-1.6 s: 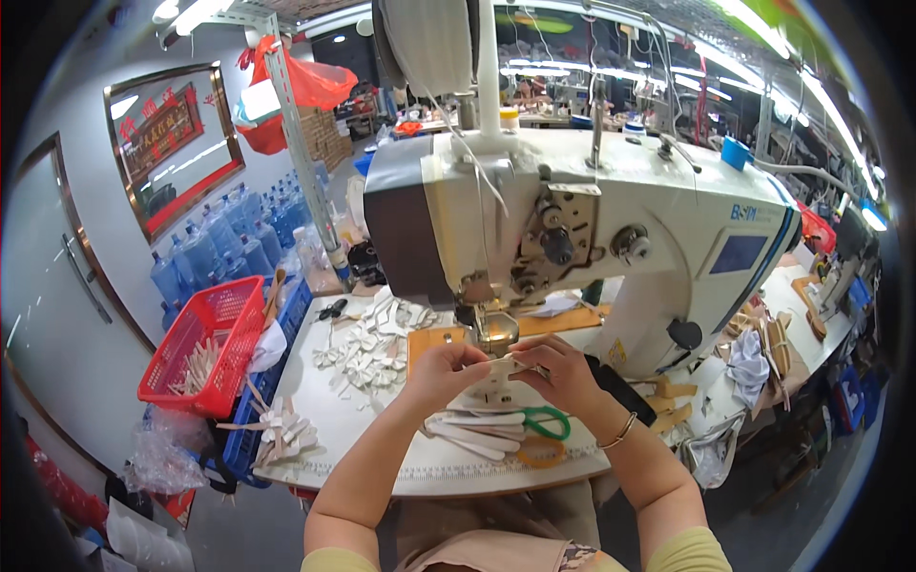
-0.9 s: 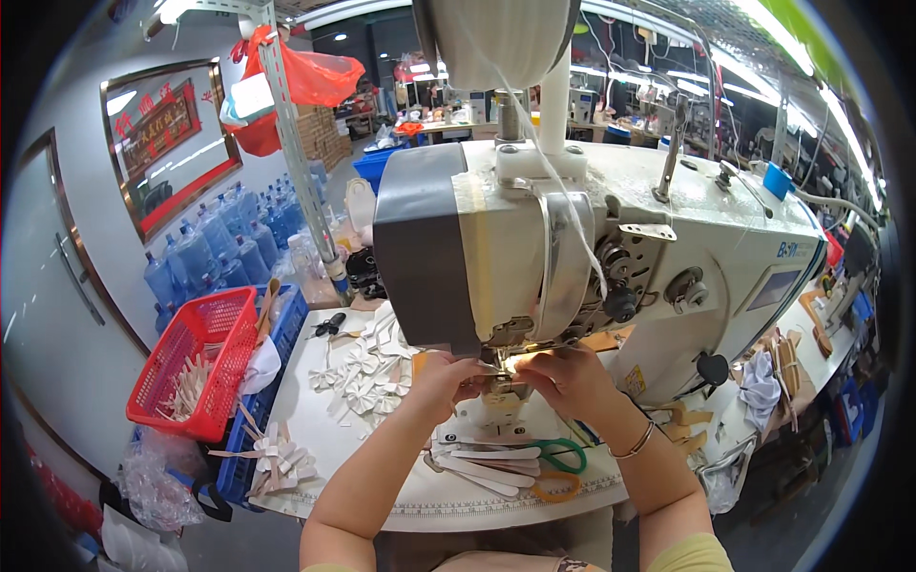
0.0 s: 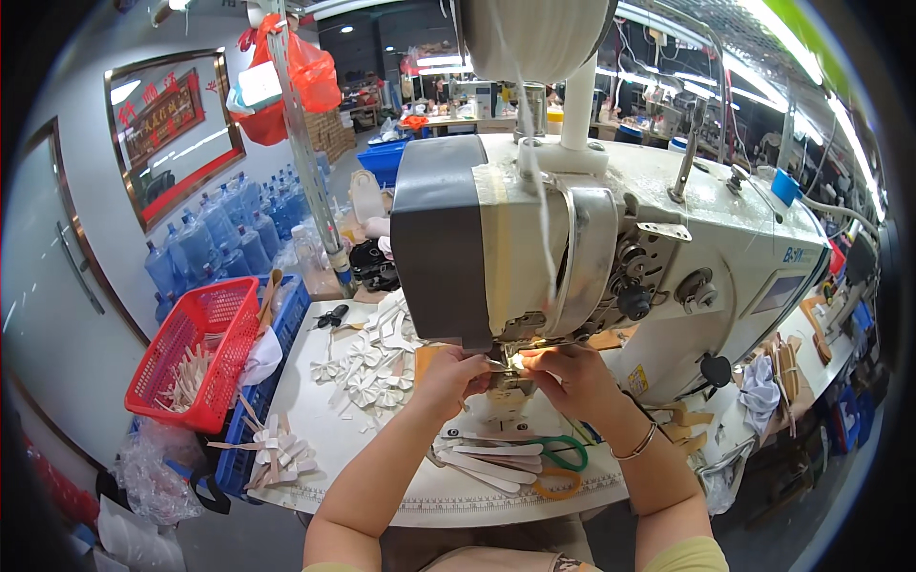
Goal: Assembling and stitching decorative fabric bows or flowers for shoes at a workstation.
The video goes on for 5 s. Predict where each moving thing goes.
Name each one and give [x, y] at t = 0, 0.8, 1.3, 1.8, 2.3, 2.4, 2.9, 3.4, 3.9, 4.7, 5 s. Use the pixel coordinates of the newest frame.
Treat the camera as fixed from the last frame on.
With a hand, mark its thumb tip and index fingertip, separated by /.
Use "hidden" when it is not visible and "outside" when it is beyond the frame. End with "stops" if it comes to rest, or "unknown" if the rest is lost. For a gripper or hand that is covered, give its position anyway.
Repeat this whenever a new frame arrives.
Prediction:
white fabric bow with beige-backed strap: [507, 366] [509, 366] [508, 361] [507, 364] [386, 382] [410, 429] [423, 461] [416, 474] [423, 468] [403, 465] [435, 475]
small thread snips: [584, 430] [584, 430] [584, 430] [584, 430] [584, 430] [576, 428] [549, 465] [440, 496] [452, 488] [452, 479] [508, 483]
left hand: [487, 359]/[493, 359] [487, 357]/[488, 357] [486, 353]/[489, 355] [491, 375]/[492, 361] [395, 406]/[399, 401] [410, 453]/[413, 447] [430, 484]/[430, 480] [424, 498]/[424, 491] [428, 494]/[429, 488] [411, 487]/[404, 486] [427, 499]/[419, 496]
right hand: [531, 376]/[531, 365] [531, 372]/[529, 365] [531, 366]/[534, 360] [530, 362]/[534, 355] [588, 434]/[589, 424] [584, 431]/[584, 419] [564, 462]/[563, 441] [443, 493]/[448, 479] [449, 492]/[455, 478] [461, 487]/[465, 473] [443, 486]/[440, 475]

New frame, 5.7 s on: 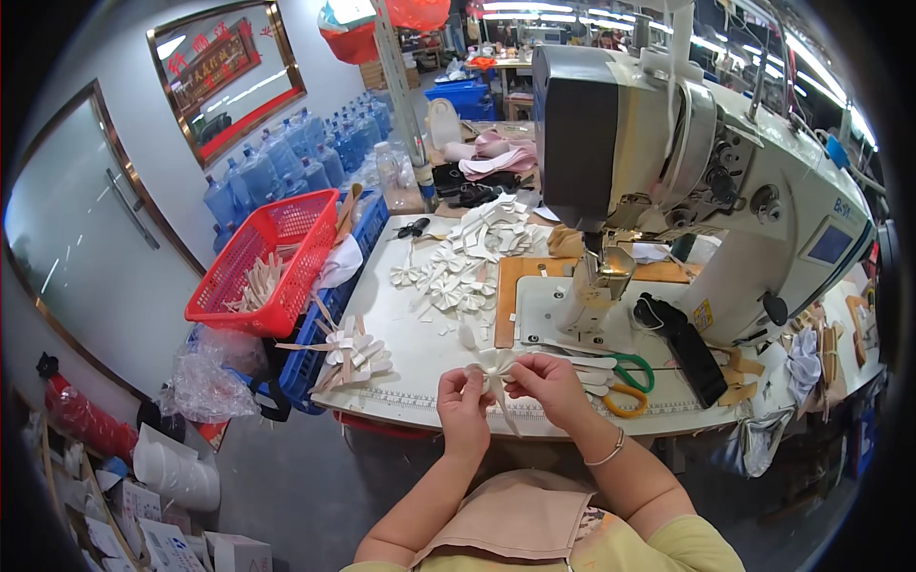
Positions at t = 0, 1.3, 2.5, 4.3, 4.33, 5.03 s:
white fabric bow with beige-backed strap: [495, 373] [497, 371] [409, 387] [442, 392] stops
small white glue bottle: [467, 336] [467, 336] [463, 331] [490, 364] stops
left hand: [475, 370]/[471, 373] [488, 384]/[475, 370] [407, 395]/[398, 382] [434, 401]/[435, 394] [434, 401]/[436, 395] [440, 400]/[429, 393]
right hand: [512, 367]/[508, 364] [506, 369]/[507, 375] [462, 343]/[470, 329] [491, 377]/[492, 362] [491, 377]/[492, 363] [499, 381]/[493, 362]

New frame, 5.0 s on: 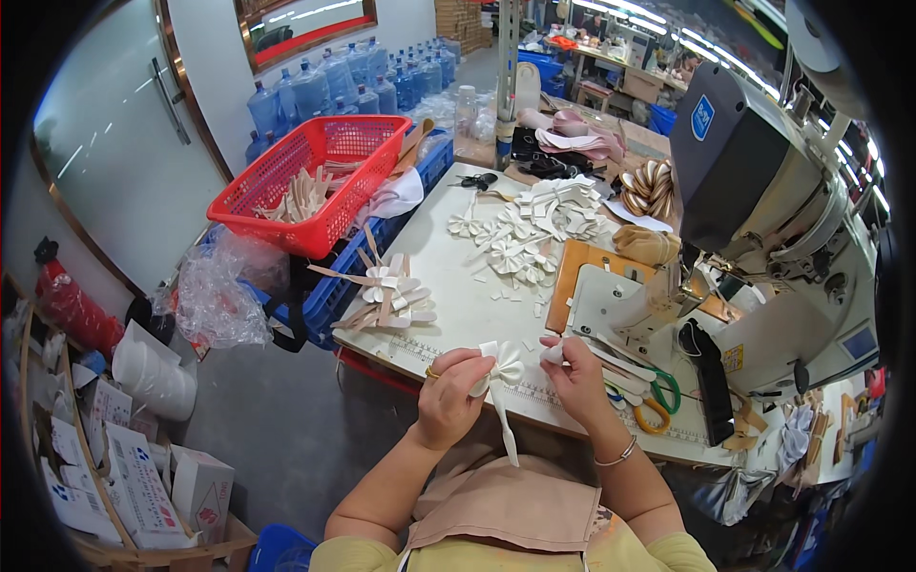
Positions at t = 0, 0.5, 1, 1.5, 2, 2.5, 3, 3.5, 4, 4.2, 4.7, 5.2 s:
white fabric bow with beige-backed strap: [499, 366] [500, 366] [476, 348] [481, 353] [479, 358] [480, 354] [487, 358] [487, 361] [494, 364] stops
left hand: [490, 371]/[489, 363] [490, 374]/[489, 366] [473, 360]/[471, 347] [477, 366]/[476, 347] [479, 371]/[477, 352] [475, 366]/[475, 354] [480, 367]/[480, 353] [481, 369]/[482, 353] [485, 374]/[487, 360] stops
right hand: [545, 365]/[545, 344] [549, 367]/[546, 342] [563, 363]/[557, 343] [570, 357]/[558, 335] [568, 358]/[558, 333] [572, 360]/[564, 333] [576, 356]/[564, 333] [572, 351]/[560, 331] stops

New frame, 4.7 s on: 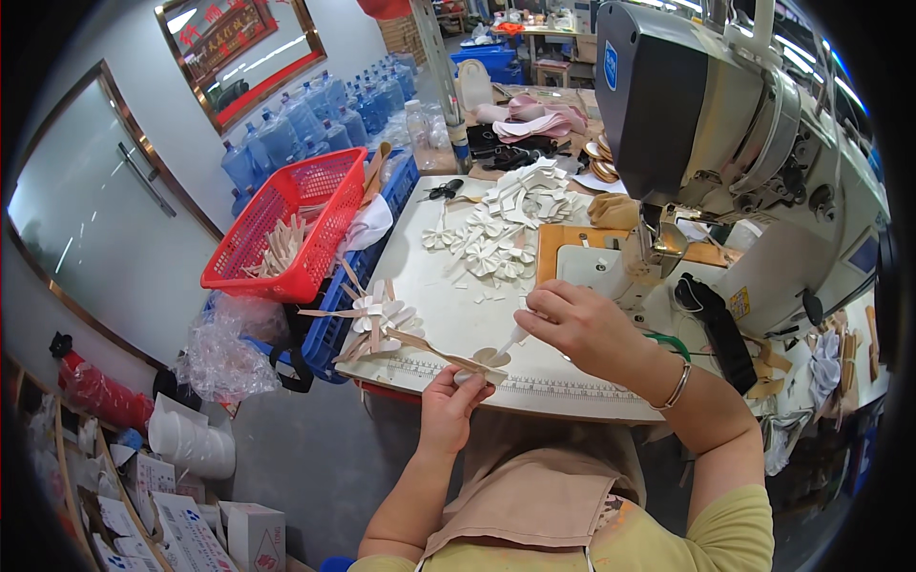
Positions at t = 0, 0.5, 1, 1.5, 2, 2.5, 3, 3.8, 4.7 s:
white fabric bow with beige-backed strap: [484, 366] [489, 367] [496, 370] [518, 374] [534, 369] [533, 373] [531, 365] [533, 389] [507, 389]
small white glue bottle: [520, 333] [520, 334] [540, 343] [701, 352] stops
left hand: [478, 377]/[477, 363] [481, 379]/[481, 361] [495, 380]/[494, 368] [512, 381]/[513, 368] [522, 382]/[538, 380] [503, 367]/[505, 352] [524, 369]/[519, 358] [526, 396]/[522, 390] [486, 367]/[489, 368]
right hand: [547, 331]/[532, 318] [550, 337]/[529, 322] [566, 354]/[548, 335] [693, 361]/[703, 350] [663, 386]/[680, 365] [547, 363]/[542, 361] [544, 374]/[541, 358] [543, 389]/[545, 386] [610, 348]/[609, 340]

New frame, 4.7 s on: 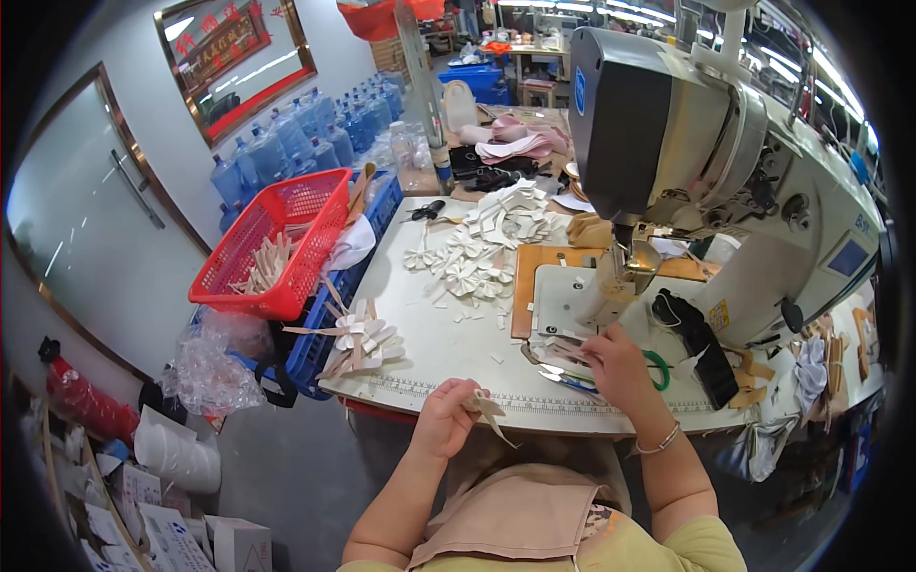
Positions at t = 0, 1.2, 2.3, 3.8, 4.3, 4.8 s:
white fabric bow with beige-backed strap: [484, 405] [495, 410] [451, 406] [364, 337] stops
white fabric bow with beige-backed strap: hidden hidden hidden [463, 308] [499, 351] [500, 351]
short beige fabric strip: [571, 346] [510, 399] [437, 389] hidden hidden hidden
left hand: [463, 384]/[466, 385] [482, 388]/[478, 386] [412, 376]/[412, 375] [465, 328]/[463, 327] [477, 355]/[477, 353] [480, 345]/[477, 348]
right hand: [586, 364]/[585, 355] [530, 407]/[530, 404] [459, 396]/[467, 391] [480, 293]/[476, 292] [505, 356]/[500, 353] [518, 343]/[516, 352]

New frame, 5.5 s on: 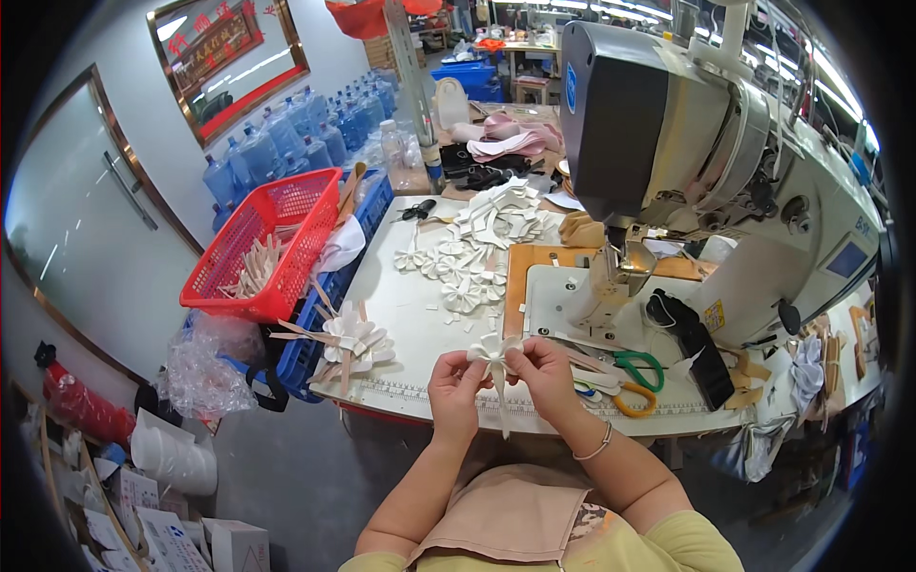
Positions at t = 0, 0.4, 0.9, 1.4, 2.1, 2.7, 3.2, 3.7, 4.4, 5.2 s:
white fabric bow with beige-backed strap: [495, 356] [505, 361] [507, 352] [478, 358] [487, 375] [497, 378] [498, 381] [501, 383] [493, 376] [452, 372]
small white glue bottle: [680, 368] [680, 368] [680, 368] [667, 375] [558, 362] [552, 355] [542, 346] [549, 349] [679, 389] [678, 373]
left hand: [478, 361]/[475, 355] [489, 366]/[485, 362] [479, 352]/[480, 354] [495, 367]/[491, 349] [489, 390]/[483, 371] [496, 393]/[494, 373] [497, 394]/[497, 375] [501, 396]/[499, 380] [479, 377]/[493, 366] [429, 374]/[425, 352]
right hand: [510, 353]/[510, 356] [496, 368]/[500, 358] [499, 352]/[503, 348] [654, 378]/[675, 365] [590, 370]/[577, 349] [583, 365]/[572, 343] [567, 353]/[555, 342] [566, 358]/[562, 350] [669, 389]/[680, 377] [576, 370]/[575, 360]

